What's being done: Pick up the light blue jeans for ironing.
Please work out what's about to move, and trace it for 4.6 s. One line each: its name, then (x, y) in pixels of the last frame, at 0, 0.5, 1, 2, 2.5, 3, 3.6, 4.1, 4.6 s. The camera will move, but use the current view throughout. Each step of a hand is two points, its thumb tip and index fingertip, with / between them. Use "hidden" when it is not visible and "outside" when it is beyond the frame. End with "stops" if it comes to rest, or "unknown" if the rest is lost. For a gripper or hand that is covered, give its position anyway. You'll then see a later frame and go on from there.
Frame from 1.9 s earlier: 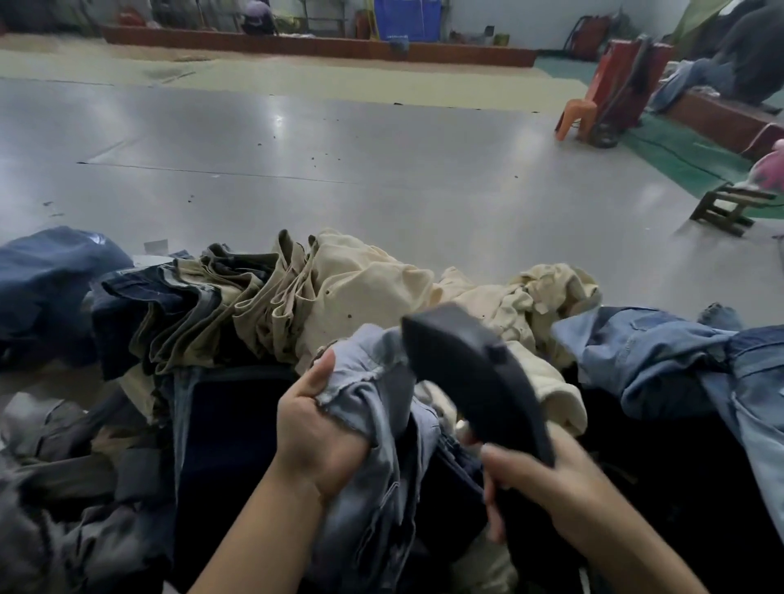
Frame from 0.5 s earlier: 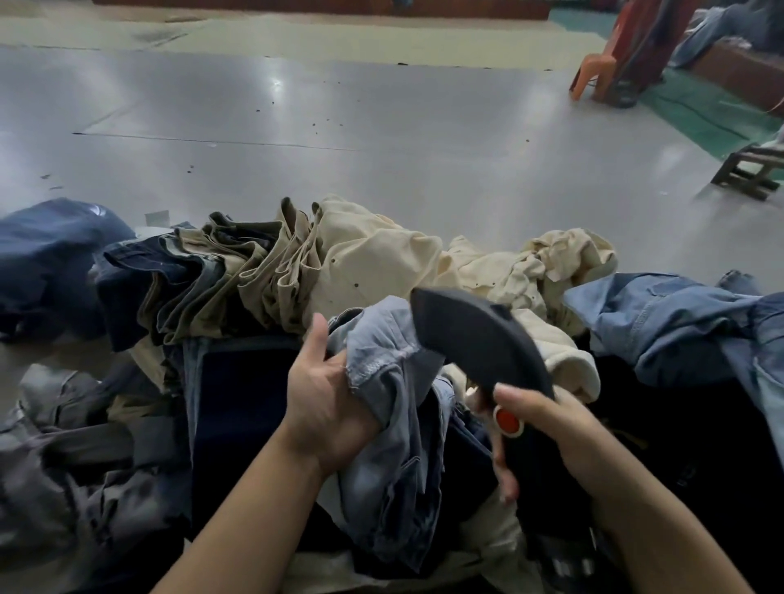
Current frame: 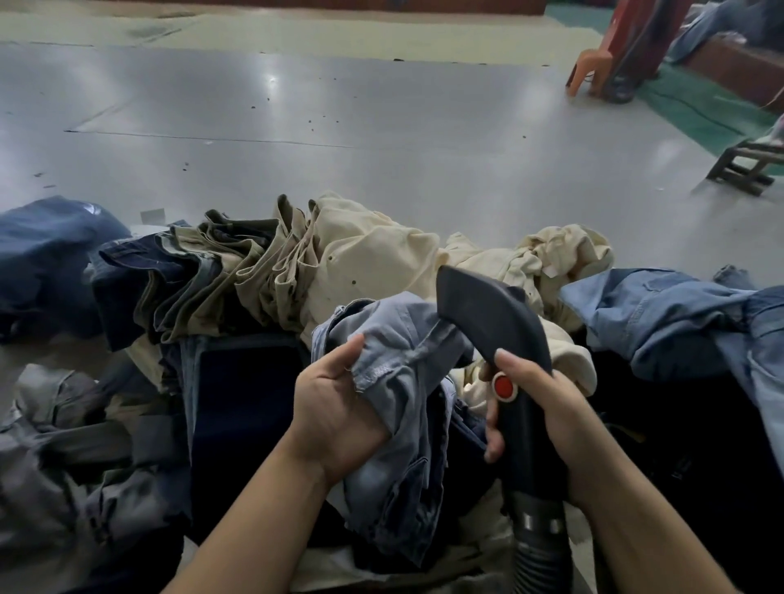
light blue jeans: (398, 423) (404, 421) (397, 428) (380, 416) (397, 417) (394, 407) (376, 384) (356, 404) (366, 422)
black handheld steamer head with hose: (521, 374) (532, 367) (496, 404) (541, 366) (531, 356) (542, 355) (513, 368) (461, 421) (461, 382)
left hand: (384, 335)/(437, 335) (376, 327)/(432, 327) (380, 324)/(428, 324) (299, 287)/(380, 291) (315, 279)/(416, 305) (386, 286)/(407, 293) (305, 292)/(365, 313) (298, 329)/(370, 334) (352, 342)/(364, 355)
right hand: (489, 366)/(477, 395) (497, 361)/(498, 390) (463, 404)/(483, 440) (518, 376)/(497, 393) (497, 364)/(492, 392) (514, 365)/(506, 392) (478, 380)/(486, 412) (425, 435)/(444, 445) (426, 389)/(445, 412)

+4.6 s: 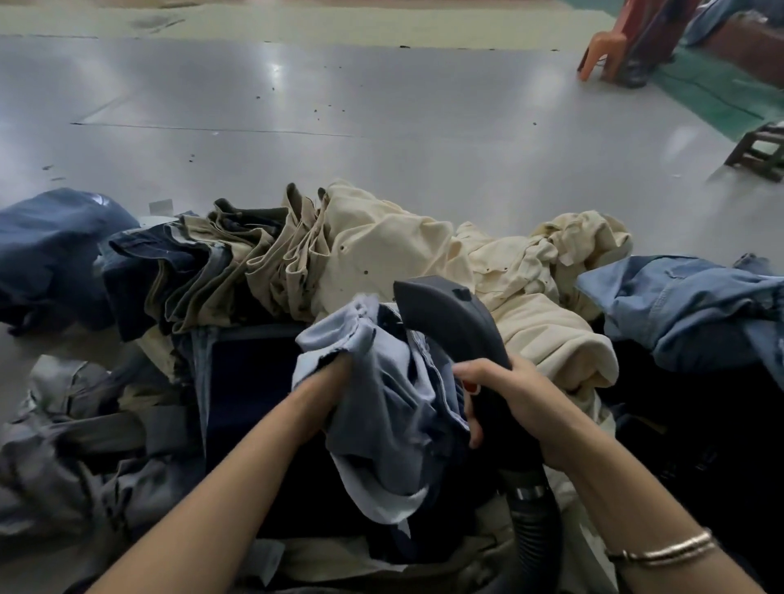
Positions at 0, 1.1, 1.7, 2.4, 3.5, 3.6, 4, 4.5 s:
light blue jeans: (382, 410) (367, 404) (386, 416) (385, 398) (384, 409) (385, 405) (384, 409) (400, 347)
black handheld steamer head with hose: (484, 367) (472, 379) (470, 404) (510, 406) (486, 404) (513, 375) (490, 404) (583, 344)
left hand: (367, 329)/(378, 342) (331, 327)/(370, 317) (339, 304)/(383, 294) (326, 305)/(369, 296) (338, 314)/(391, 308) (336, 314)/(388, 309) (349, 316)/(395, 314) (403, 345)/(429, 331)
right hand: (448, 375)/(468, 398) (440, 397)/(454, 422) (438, 436)/(455, 449) (479, 433)/(496, 460) (450, 431)/(470, 455) (473, 400)/(495, 425) (453, 425)/(474, 449) (542, 366)/(537, 385)

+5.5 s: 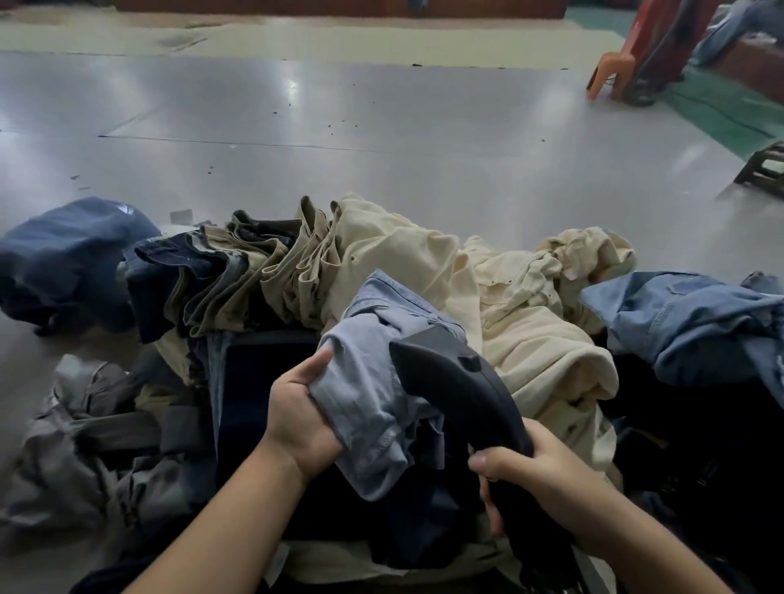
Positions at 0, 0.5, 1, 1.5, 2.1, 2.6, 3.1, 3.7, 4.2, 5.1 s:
light blue jeans: (374, 392) (403, 400) (405, 422) (413, 416) (417, 416) (424, 411) (391, 445) (391, 454) (383, 461) (391, 460)
black handheld steamer head with hose: (496, 429) (508, 384) (495, 428) (532, 400) (514, 393) (509, 370) (521, 382) (485, 399) (477, 410) (490, 414)
left hand: (339, 347)/(385, 350) (389, 365)/(426, 367) (409, 408)/(430, 370) (402, 413)/(421, 421) (408, 408)/(416, 382) (421, 424)/(425, 396) (350, 391)/(335, 370) (365, 417)/(379, 420) (355, 378)/(362, 380) (389, 346)/(416, 364)
right hand: (468, 469)/(478, 470) (472, 409)/(489, 428) (469, 457)/(468, 472) (483, 405)/(512, 418) (468, 393)/(485, 404) (474, 363)/(490, 386) (489, 374)/(503, 391) (456, 395)/(468, 398) (441, 409)/(453, 405) (456, 404)/(475, 427)

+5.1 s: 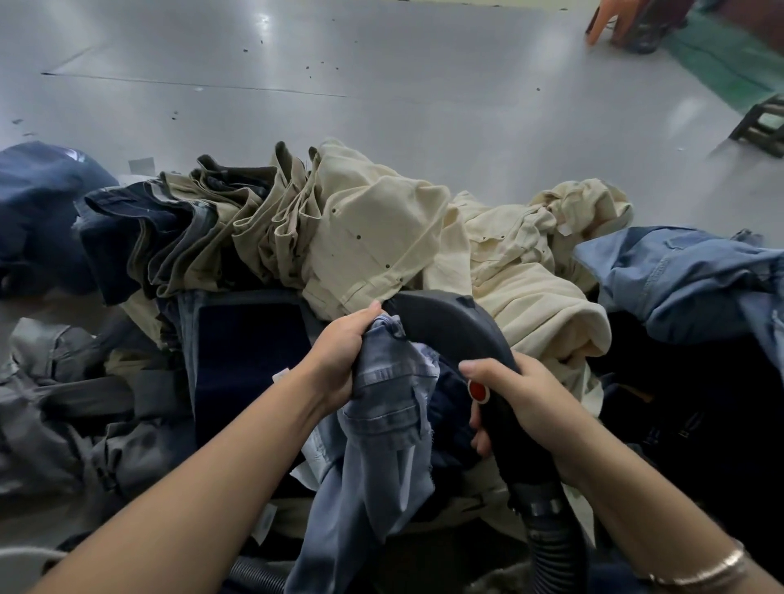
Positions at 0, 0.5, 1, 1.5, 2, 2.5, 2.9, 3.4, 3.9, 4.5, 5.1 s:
light blue jeans: (382, 423) (387, 423) (387, 430) (389, 426) (391, 425) (393, 423) (394, 427) (400, 425) (405, 432) (415, 426) (422, 418)
black handheld steamer head with hose: (490, 374) (505, 373) (490, 374) (496, 377) (494, 371) (493, 375) (524, 354) (523, 345) (517, 322) (533, 309) (502, 338)
left hand: (379, 304)/(408, 323) (377, 306)/(404, 328) (383, 309)/(416, 326) (388, 309)/(419, 331) (384, 304)/(411, 324) (384, 297)/(411, 313) (386, 296)/(407, 313) (412, 309)/(433, 325) (424, 363)/(433, 365) (441, 387)/(428, 395) (432, 370)/(452, 337)
right hand: (454, 364)/(473, 387) (465, 368)/(480, 397) (452, 373)/(466, 398) (457, 372)/(474, 401) (456, 361)/(472, 399) (454, 374)/(470, 421) (490, 343)/(506, 388) (490, 335)/(495, 370) (488, 310)/(496, 330) (501, 307)/(493, 304) (469, 342)/(472, 331)

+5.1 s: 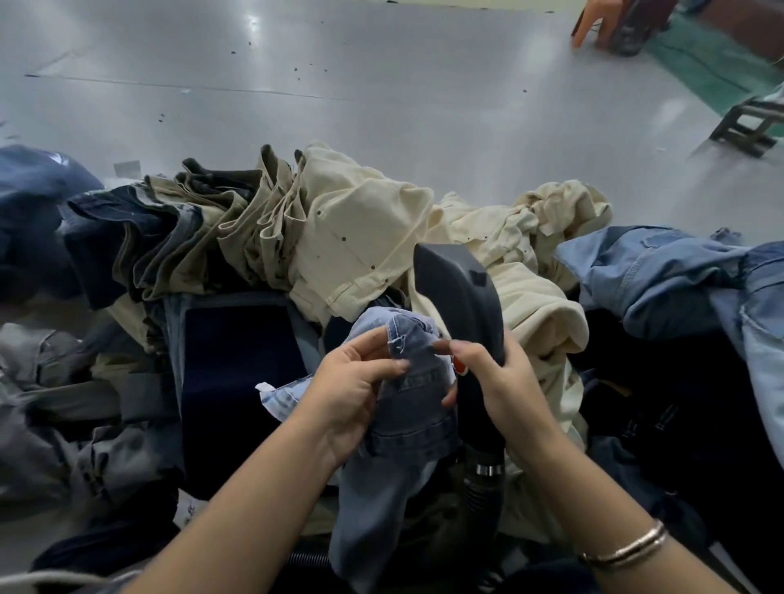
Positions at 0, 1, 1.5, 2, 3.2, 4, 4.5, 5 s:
light blue jeans: (398, 416) (396, 407) (400, 401) (401, 402) (402, 356) (409, 341) (400, 334) (400, 335)
black handheld steamer head with hose: (475, 337) (514, 366) (512, 365) (529, 345) (495, 345) (528, 302) (482, 317) (477, 311)
left hand: (409, 370)/(427, 336) (393, 355)/(401, 301) (393, 352)/(409, 298) (397, 349)/(405, 300) (338, 322)/(336, 363) (380, 293)/(418, 295) (409, 336)/(441, 333) (409, 318)/(446, 336)
right hand: (443, 342)/(447, 330) (484, 378)/(496, 390) (475, 366)/(493, 387) (492, 342)/(510, 379) (464, 353)/(482, 357) (476, 320)/(488, 313) (448, 333)/(453, 311) (441, 340)/(452, 344)

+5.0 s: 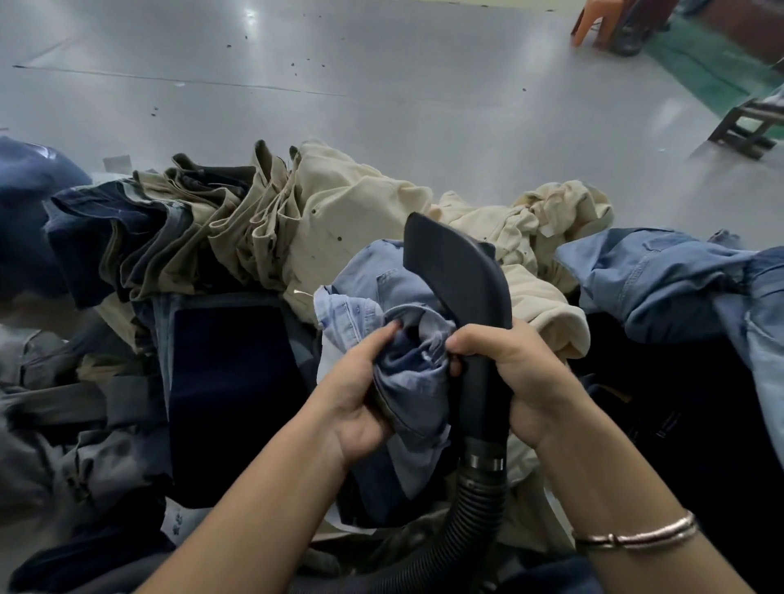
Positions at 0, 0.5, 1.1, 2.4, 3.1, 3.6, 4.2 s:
light blue jeans: (398, 343) (394, 335) (386, 345) (395, 351) (409, 331) (414, 339) (398, 340)
black handheld steamer head with hose: (480, 318) (474, 318) (478, 380) (490, 386) (504, 329) (531, 314) (537, 374)
left hand: (408, 324)/(446, 343) (417, 332)/(451, 337) (372, 287)/(409, 291) (375, 283)/(402, 293) (424, 337)/(434, 322) (403, 302)/(448, 315) (374, 292)/(384, 288)
right hand: (441, 348)/(453, 353) (433, 335)/(431, 325) (459, 339)/(454, 397) (471, 355)/(465, 409) (456, 343)/(465, 329) (488, 331)/(493, 327) (516, 359)/(508, 394)

